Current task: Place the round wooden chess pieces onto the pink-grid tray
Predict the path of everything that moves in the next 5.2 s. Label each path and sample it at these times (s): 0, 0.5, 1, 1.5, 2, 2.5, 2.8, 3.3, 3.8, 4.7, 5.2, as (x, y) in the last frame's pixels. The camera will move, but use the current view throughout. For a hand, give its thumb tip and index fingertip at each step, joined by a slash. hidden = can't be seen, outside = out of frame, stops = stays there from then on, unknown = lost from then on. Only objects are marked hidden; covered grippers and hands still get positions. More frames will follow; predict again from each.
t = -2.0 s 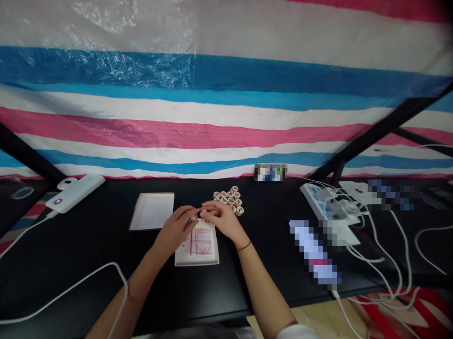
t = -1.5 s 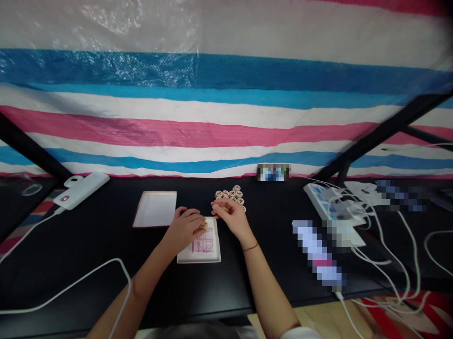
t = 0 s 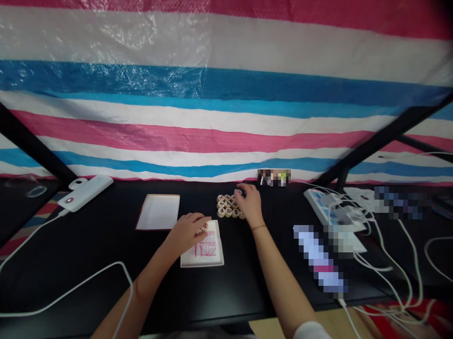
white tray with pink grid: (202, 245) (202, 245) (202, 245) (202, 245) (202, 245) (202, 245) (202, 245) (202, 245) (203, 246) (208, 244) (218, 243)
round wooden chess piece: hidden hidden hidden (202, 221) (213, 230) (212, 229) hidden hidden hidden hidden hidden
round wooden chess piece: (240, 192) (237, 187) (233, 186) (210, 216) (224, 204) (226, 206) (215, 226) (213, 227) (213, 225) (222, 222) (222, 222)
left hand: (203, 231)/(211, 221) (204, 229)/(212, 227) (210, 233)/(216, 218) (203, 222)/(208, 213) (216, 233)/(214, 231) (211, 232)/(213, 231) (205, 232)/(208, 220) (198, 231)/(203, 218) (189, 230)/(194, 223) (193, 228)/(199, 221) (200, 229)/(205, 220)
right hand: (235, 192)/(234, 188) (236, 192)/(237, 190) (230, 191)/(230, 189) (206, 216)/(208, 213) (225, 204)/(226, 203) (221, 208)/(222, 205) (212, 228)/(210, 223) (212, 232)/(207, 227) (216, 230)/(209, 228) (233, 207)/(231, 205) (215, 197)/(218, 195)

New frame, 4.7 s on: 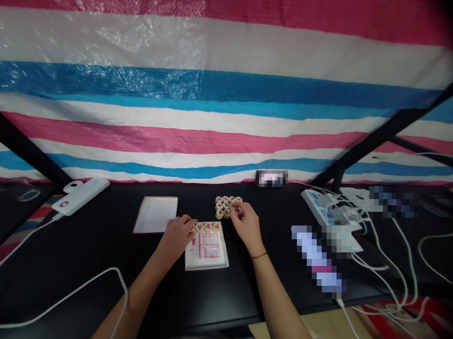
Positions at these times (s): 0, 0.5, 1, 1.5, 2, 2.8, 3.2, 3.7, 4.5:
white tray with pink grid: (206, 246) (217, 244) stops
round wooden chess piece: hidden hidden hidden (200, 224) (202, 241) (201, 240) hidden hidden hidden
round wooden chess piece: (219, 200) (215, 199) (212, 198) (205, 219) (219, 210) (212, 232) (203, 241) (203, 239) (201, 235)
left hand: (192, 230)/(197, 222) (198, 231)/(203, 221) (203, 227)/(201, 210) (201, 226)/(204, 219) (204, 245)/(202, 244) (201, 231)/(204, 227) (200, 229)/(205, 227) (198, 227)/(204, 226) (204, 245)/(209, 221)
right hand: (231, 208)/(230, 206) (213, 198)/(216, 197) (208, 197)/(210, 195) (202, 218)/(203, 214) (216, 207)/(217, 207) (214, 236)/(210, 229) (205, 248)/(200, 244) (204, 245)/(204, 245) (221, 198)/(222, 193)

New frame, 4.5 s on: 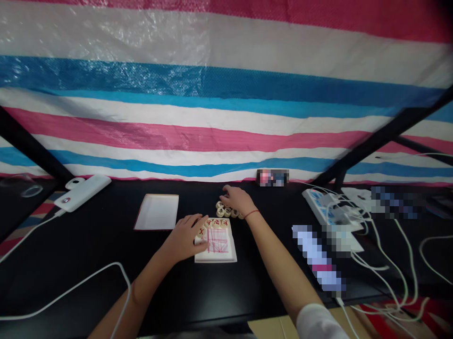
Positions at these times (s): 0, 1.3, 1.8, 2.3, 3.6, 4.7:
white tray with pink grid: (215, 240) (213, 242) (213, 242) (213, 242) (207, 240) (206, 239)
round wooden chess piece: hidden (198, 218) (202, 226) (206, 235) hidden hidden
round wooden chess piece: (224, 195) (218, 209) (231, 203) (229, 209) (201, 229) hidden
left hand: (204, 242)/(209, 218) (199, 220)/(201, 213) (205, 229)/(205, 224) (208, 238)/(214, 225) (198, 233)/(200, 216) (201, 220)/(201, 204)
right hand: (222, 196)/(223, 192) (217, 209)/(219, 204) (231, 201)/(233, 202) (227, 210)/(229, 208) (214, 222)/(211, 220) (214, 203)/(216, 196)

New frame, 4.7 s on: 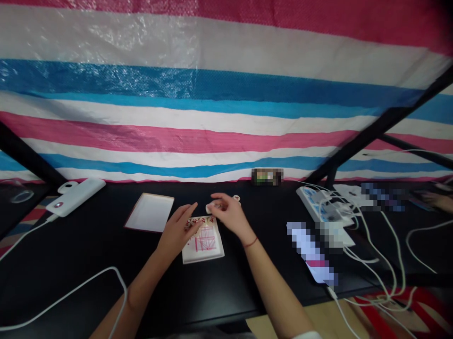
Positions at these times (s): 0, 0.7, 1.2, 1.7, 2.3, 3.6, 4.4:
round wooden chess piece: (209, 209) (194, 219) (202, 225) (207, 229) hidden hidden hidden
round wooden chess piece: (212, 204) (213, 211) (221, 208) (219, 208) (207, 229) hidden hidden
left hand: (198, 221)/(198, 205) (196, 221)/(197, 214) (203, 227)/(203, 226) (209, 237)/(208, 239) (202, 232)/(203, 213) (206, 234)/(208, 215) (204, 234)/(207, 218)
right hand: (211, 204)/(212, 196) (212, 211)/(213, 209) (221, 205)/(222, 205) (218, 206)/(219, 205) (209, 234)/(205, 225) (232, 196)/(234, 194) (233, 198)/(233, 195)

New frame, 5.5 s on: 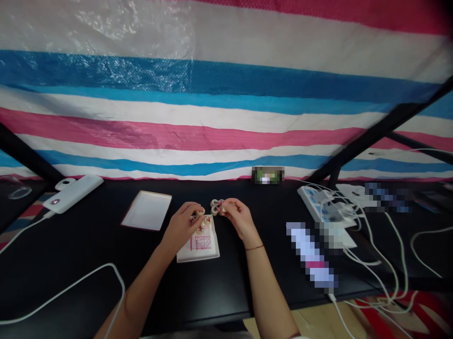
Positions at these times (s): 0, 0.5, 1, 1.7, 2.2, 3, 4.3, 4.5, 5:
round wooden chess piece: (200, 213) (210, 228) (208, 229) hidden hidden hidden hidden hidden hidden
round wooden chess piece: (222, 207) (224, 208) (224, 223) (216, 229) (217, 227) (211, 225) stops
round wooden chess piece: hidden hidden (214, 203) (214, 203) (214, 203) (214, 203) (214, 203) (212, 198) (207, 195)
left hand: (201, 215)/(203, 212) (213, 237)/(213, 237) (209, 233)/(212, 232) (210, 231)/(207, 232) (204, 234)/(207, 219) (200, 230)/(205, 214) (200, 229)/(201, 210) (201, 225)/(200, 207) (190, 214)/(192, 201)
right hand: (224, 203)/(225, 204) (225, 202)/(226, 203) (226, 220)/(225, 219) (216, 232)/(214, 225) (219, 231)/(216, 225) (213, 231)/(208, 227) (215, 204)/(214, 200) (211, 200)/(212, 197) (204, 199)/(204, 194)

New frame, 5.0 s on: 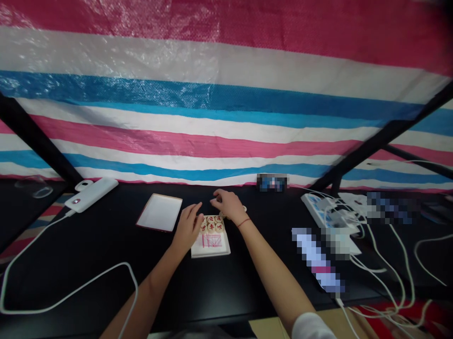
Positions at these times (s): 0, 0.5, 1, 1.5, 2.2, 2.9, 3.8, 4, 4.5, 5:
round wooden chess piece: hidden (200, 218) (195, 229) (196, 238) (197, 239) (197, 239) hidden hidden hidden hidden
round wooden chess piece: (216, 200) (208, 214) (222, 208) (223, 207) (202, 232) (208, 233) (199, 238) stops
left hand: (201, 216)/(203, 204) (200, 221)/(202, 214) (195, 230)/(193, 228) (197, 242)/(196, 243) (190, 228)/(193, 231) (178, 247)/(180, 239) (187, 234)/(194, 231) (189, 235)/(194, 231) (191, 237)/(196, 234) (193, 238)/(197, 238)
right hand: (213, 203)/(213, 198) (208, 213)/(208, 210) (221, 204)/(222, 204) (224, 203)/(223, 202) (206, 237)/(199, 238) (211, 231)/(205, 234) (200, 243)/(200, 240) (197, 246)/(199, 244) stops

